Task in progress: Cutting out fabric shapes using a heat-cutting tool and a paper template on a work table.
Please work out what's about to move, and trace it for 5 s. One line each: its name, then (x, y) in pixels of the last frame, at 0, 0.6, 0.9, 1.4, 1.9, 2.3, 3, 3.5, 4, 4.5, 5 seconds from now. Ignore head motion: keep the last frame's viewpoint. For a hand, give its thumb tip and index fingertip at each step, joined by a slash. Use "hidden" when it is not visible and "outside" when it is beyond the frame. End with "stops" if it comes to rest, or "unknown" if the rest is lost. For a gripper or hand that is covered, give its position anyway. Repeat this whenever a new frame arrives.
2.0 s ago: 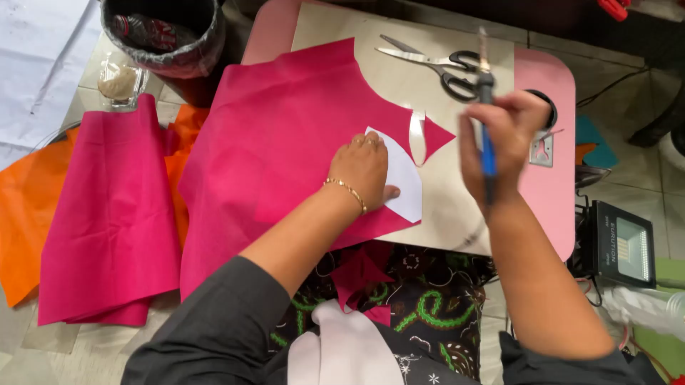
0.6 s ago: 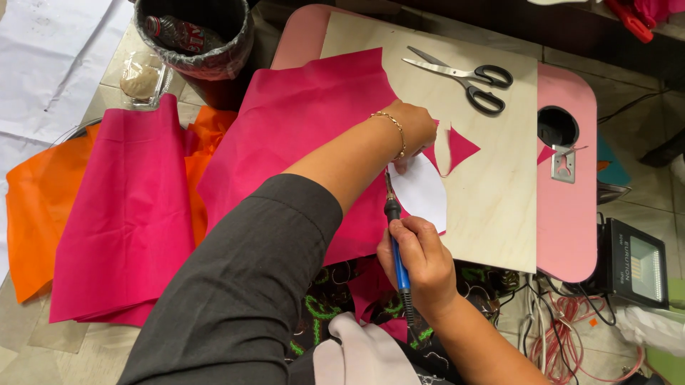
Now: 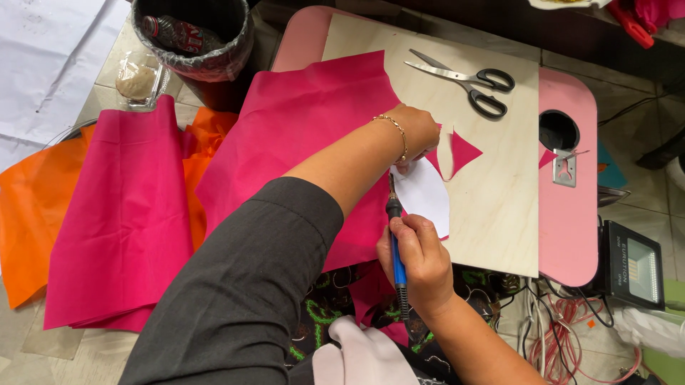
blue-handled soldering iron: (397, 240) (394, 235) (394, 235) (395, 236) (398, 238) (400, 242) (405, 250) (410, 253) (417, 256) (422, 260) (427, 263)
left hand: (398, 158)/(410, 162) (396, 159)/(410, 163) (397, 161)/(411, 164) (397, 160)/(411, 164) (397, 159)/(411, 164) (396, 159)/(409, 164) (390, 170)/(407, 159) (391, 171)/(409, 158) (395, 162)/(410, 163) (393, 169)/(409, 161) (392, 177)/(408, 162)
right hand: (391, 226)/(394, 226) (391, 222)/(391, 221) (390, 221)/(392, 220) (391, 222)/(393, 222) (394, 226)/(396, 226) (397, 230)/(399, 229) (400, 236)/(404, 231) (401, 240)/(409, 234) (411, 242)/(413, 242) (414, 246)/(418, 246) (414, 249)/(422, 247)

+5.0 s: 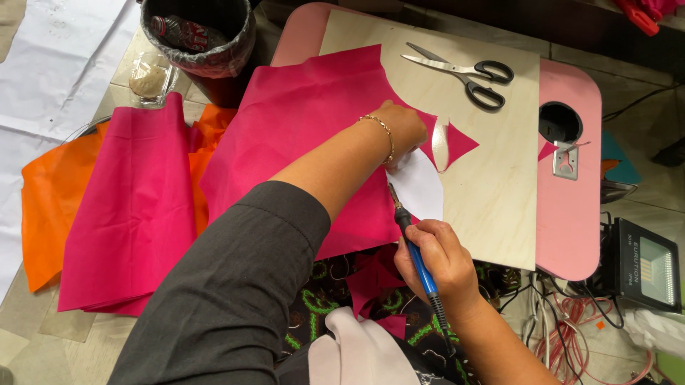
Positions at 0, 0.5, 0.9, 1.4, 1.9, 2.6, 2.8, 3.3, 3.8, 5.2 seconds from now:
blue-handled soldering iron: (413, 249) (418, 253) (423, 254) (427, 256) (429, 256) (439, 258) (441, 259) (443, 262) (448, 265) (464, 273)
left hand: (388, 169)/(404, 154) (387, 168)/(405, 153) (386, 169)/(403, 155) (385, 169)/(397, 169) (376, 178)/(397, 173) (376, 191)/(398, 177) (378, 190)/(397, 177) (390, 176)/(399, 173) (392, 179)/(401, 171) (397, 188)/(407, 170)
right hand: (401, 235)/(409, 233) (404, 239)/(412, 237) (410, 242)/(417, 241) (414, 243)/(421, 241) (416, 244)/(424, 243) (422, 246)/(430, 245) (425, 249)/(434, 246) (427, 251)/(436, 248) (431, 255)/(439, 253) (447, 263)/(452, 260)

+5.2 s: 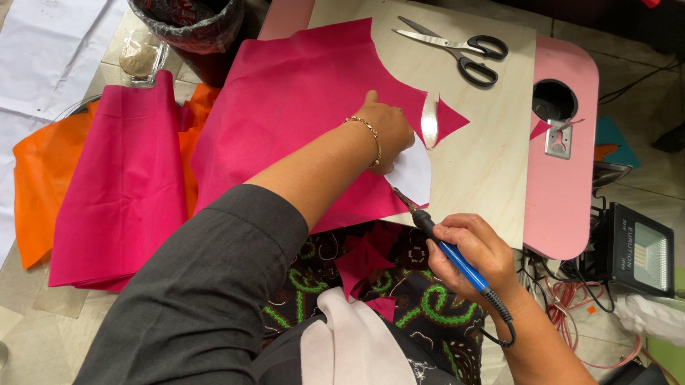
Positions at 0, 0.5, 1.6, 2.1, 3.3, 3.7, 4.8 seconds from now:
blue-handled soldering iron: (446, 246) (452, 249) (461, 255) (466, 259) (470, 259) (468, 259) (478, 261)
left hand: (386, 166)/(396, 149) (390, 171)/(398, 149) (402, 185)/(401, 149) (398, 172)/(400, 147) stops
right hand: (429, 237)/(435, 234) (434, 241)/(441, 236) (443, 247)/(449, 243) (448, 251)/(454, 246) (450, 251)/(455, 247) (450, 249)/(454, 246) (460, 253)/(465, 250)

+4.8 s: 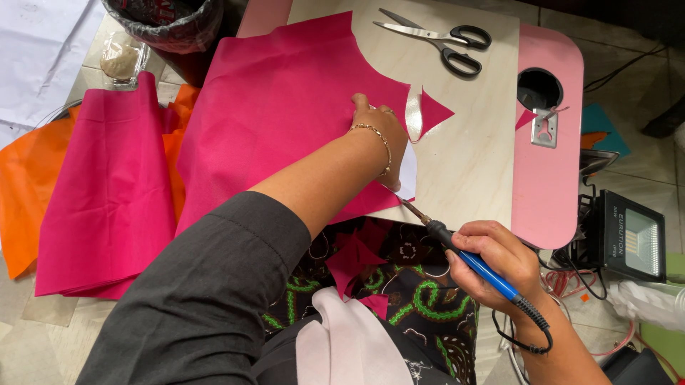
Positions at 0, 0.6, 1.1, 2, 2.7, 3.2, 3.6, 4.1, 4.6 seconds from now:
blue-handled soldering iron: (467, 255) (472, 257) (477, 261) (505, 198) (491, 179) (490, 179) (491, 179) (496, 178) (501, 176)
left hand: (387, 168)/(389, 142) (389, 173)/(388, 144) (399, 190)/(387, 149) (407, 197)/(392, 142) (390, 175)/(387, 140) (391, 170)/(388, 140) (389, 174)/(387, 142) (406, 192)/(388, 147) (406, 192)/(387, 148)
right hand: (449, 247)/(454, 244) (454, 249)/(458, 246) (459, 255)/(465, 246) (506, 201)/(506, 198) (488, 185)/(487, 179) (486, 184)/(485, 179) (488, 183)/(487, 178) (492, 182)/(487, 175) (498, 182)/(493, 175)

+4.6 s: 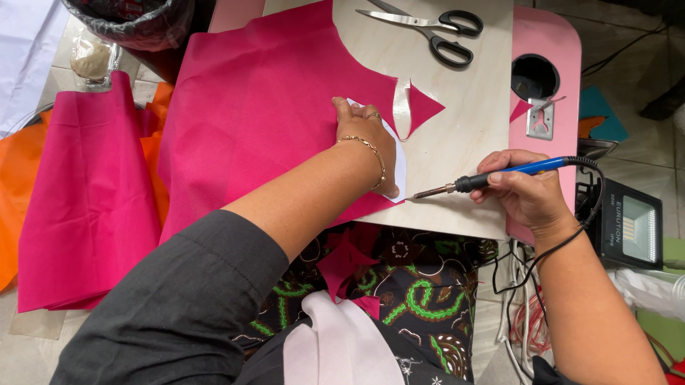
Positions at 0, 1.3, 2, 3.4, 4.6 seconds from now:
blue-handled soldering iron: (495, 175) (547, 152) (539, 165) stops
left hand: (396, 194)/(375, 147) (402, 197)/(371, 139) (399, 196)/(373, 139) (397, 193)/(372, 141) (350, 176)/(330, 124)
right hand: (491, 180)/(487, 172) (548, 163)/(533, 151) (399, 233)/(401, 224) (400, 163)/(394, 137) (390, 169)/(387, 156)

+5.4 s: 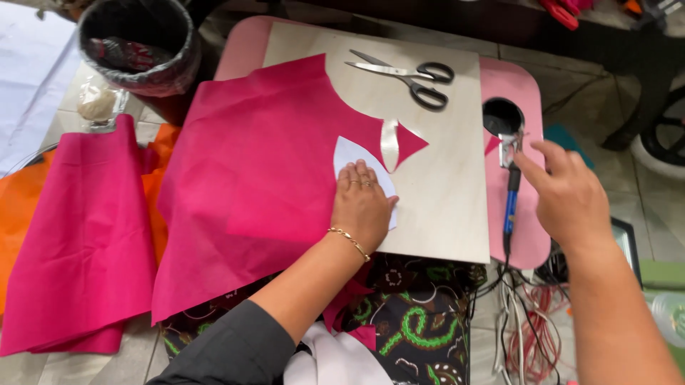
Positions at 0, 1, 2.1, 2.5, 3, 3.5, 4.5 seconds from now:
blue-handled soldering iron: (513, 192) hidden (336, 72) (331, 75) (327, 75) (329, 72) (329, 64)
right hand: (548, 181)/(515, 156) (596, 87)/(580, 91) (338, 88)/(345, 97) (335, 91)/(341, 101) (334, 92)/(342, 104) (334, 89)/(342, 101) (334, 82)/(344, 94)

